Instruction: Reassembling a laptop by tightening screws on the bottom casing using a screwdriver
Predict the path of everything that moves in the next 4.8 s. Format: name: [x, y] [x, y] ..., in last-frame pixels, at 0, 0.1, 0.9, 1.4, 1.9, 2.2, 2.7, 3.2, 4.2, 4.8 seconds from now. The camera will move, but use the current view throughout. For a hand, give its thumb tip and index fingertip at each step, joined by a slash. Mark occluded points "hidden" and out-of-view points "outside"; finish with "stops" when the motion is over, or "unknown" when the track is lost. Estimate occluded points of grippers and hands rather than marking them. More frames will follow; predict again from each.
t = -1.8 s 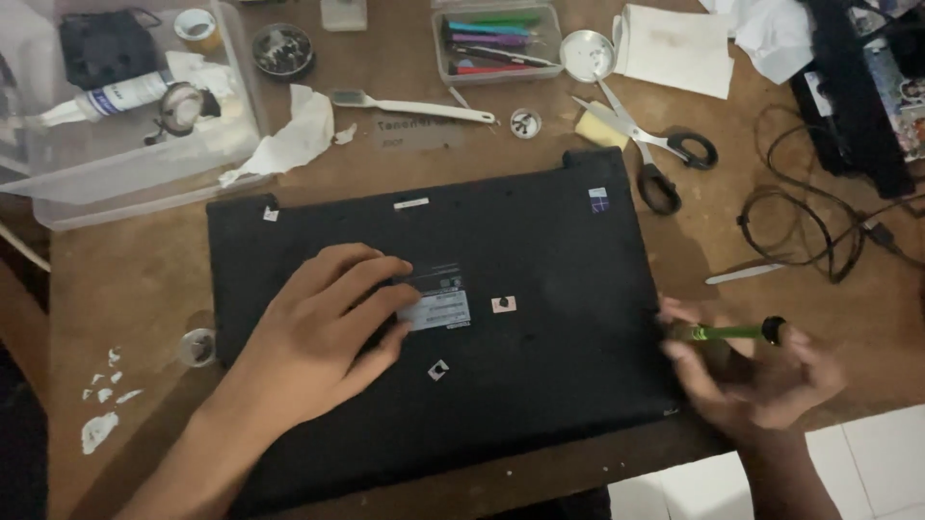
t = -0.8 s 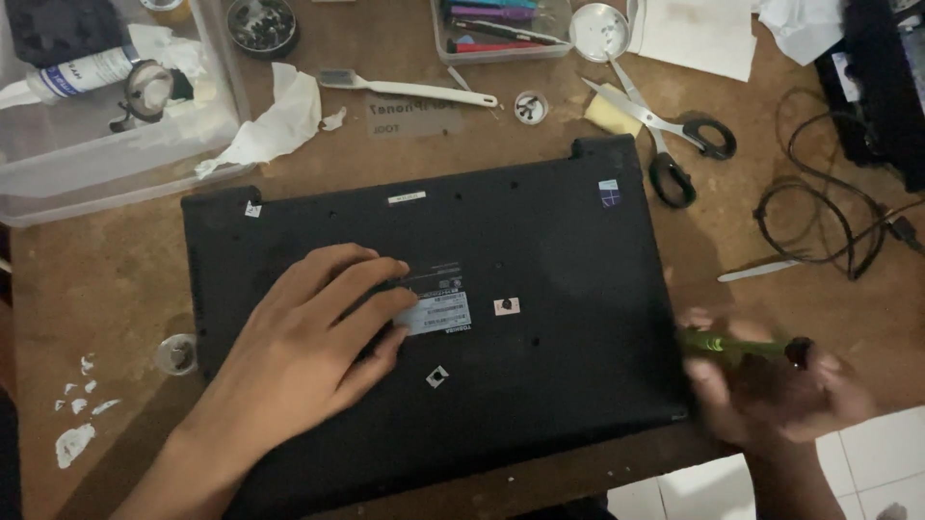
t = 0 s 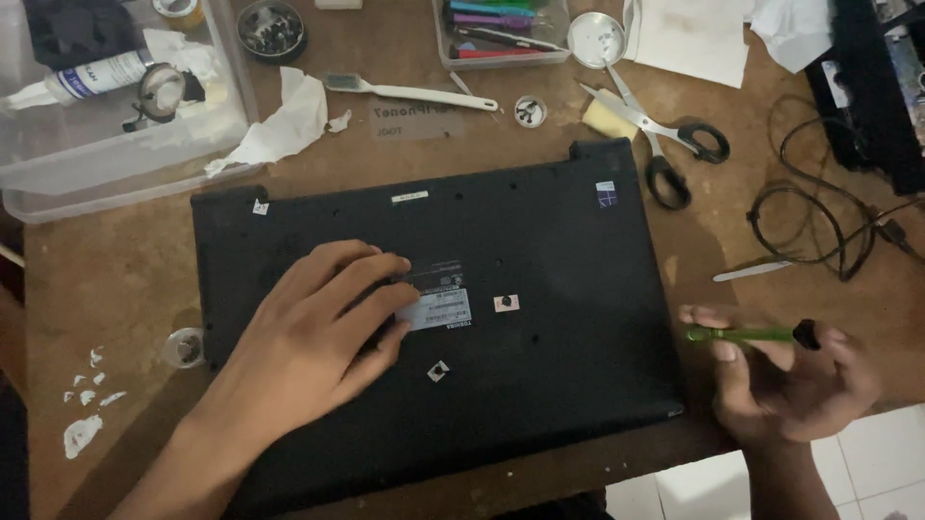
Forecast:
black laptop: [434, 316] [434, 316] [434, 316] [434, 316] [434, 316] [434, 316] [434, 316] [434, 316] [416, 291] [412, 277]
green screwdriver: [749, 334] [749, 337] [685, 322] [738, 255] [742, 259] [744, 255] [763, 249] [765, 271] [752, 317] [748, 331]
small clear cup of screws: [184, 347] [184, 347] [184, 347] [184, 347] [184, 347] [180, 356] [145, 326] [399, 132] [399, 121] [399, 121]
left hand: [405, 320]/[410, 299] [404, 320]/[409, 300] [561, 382]/[551, 335] [160, 349]/[159, 350] [158, 360]/[177, 338] [164, 369]/[175, 319] [162, 364]/[154, 304] [408, 154]/[410, 109] [518, 426]/[540, 337] [494, 412]/[510, 323]
right hand: [733, 330]/[802, 337] [731, 332]/[805, 358] [645, 334]/[789, 306] [732, 250]/[710, 256] [755, 256]/[716, 255] [742, 265]/[724, 253] [757, 249]/[747, 253] [732, 277]/[844, 242] [741, 323]/[812, 280] [714, 326]/[817, 328]

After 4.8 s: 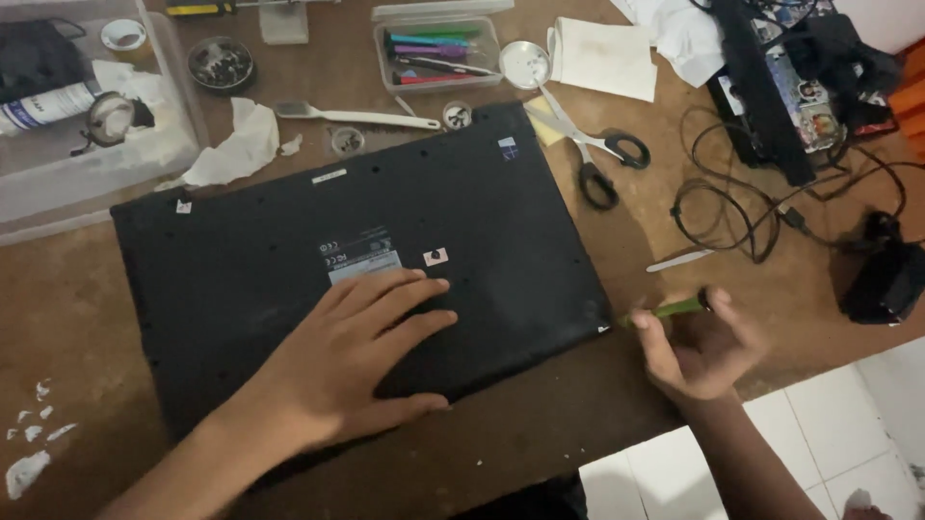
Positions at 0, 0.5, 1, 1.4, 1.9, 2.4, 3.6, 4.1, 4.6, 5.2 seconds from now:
green screwdriver: [668, 309] [673, 329] [685, 324] [659, 322] [663, 318] [666, 319] [671, 307] [657, 310] stops
left hand: [445, 402]/[455, 318] [439, 396]/[448, 316] [434, 382]/[442, 317] [436, 384]/[445, 319] [434, 387]/[443, 322] [434, 387]/[442, 322] [322, 289]/[343, 276] [513, 393]/[523, 328] [526, 382]/[542, 324] [528, 377]/[544, 324]
right hand: [643, 309]/[718, 298] [660, 314]/[653, 331] [676, 310]/[668, 330] [626, 321]/[684, 313] [640, 336]/[713, 314] [649, 328]/[704, 317] [700, 308]/[676, 305] [644, 325]/[675, 294] [644, 335]/[669, 300] [650, 329]/[667, 305]

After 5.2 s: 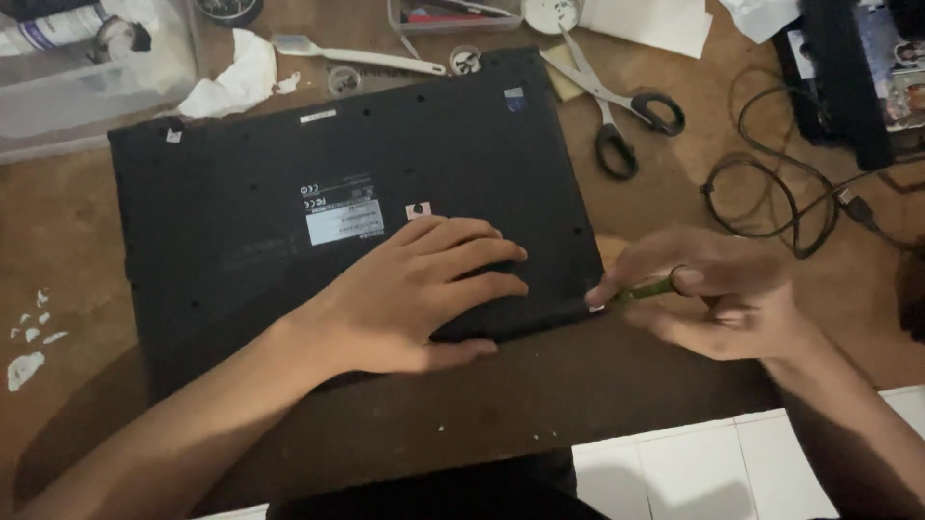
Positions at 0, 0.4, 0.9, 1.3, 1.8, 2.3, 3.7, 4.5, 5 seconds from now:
green screwdriver: [647, 289] [650, 288] [651, 282] [639, 278] [635, 279] [681, 247] [521, 327] [522, 309] [508, 326]
left hand: [496, 346]/[519, 291] [497, 349]/[522, 292] [497, 347]/[524, 291] [498, 349]/[526, 292] [498, 348]/[524, 293] [531, 345]/[540, 282] [408, 375]/[438, 275] stops
right hand: [643, 313]/[658, 284] [636, 321]/[671, 270] [635, 314]/[676, 267] [634, 311]/[671, 253] [636, 310]/[674, 253] [666, 281]/[738, 209] [513, 344]/[520, 303] [523, 334]/[525, 292] [527, 325]/[517, 321]

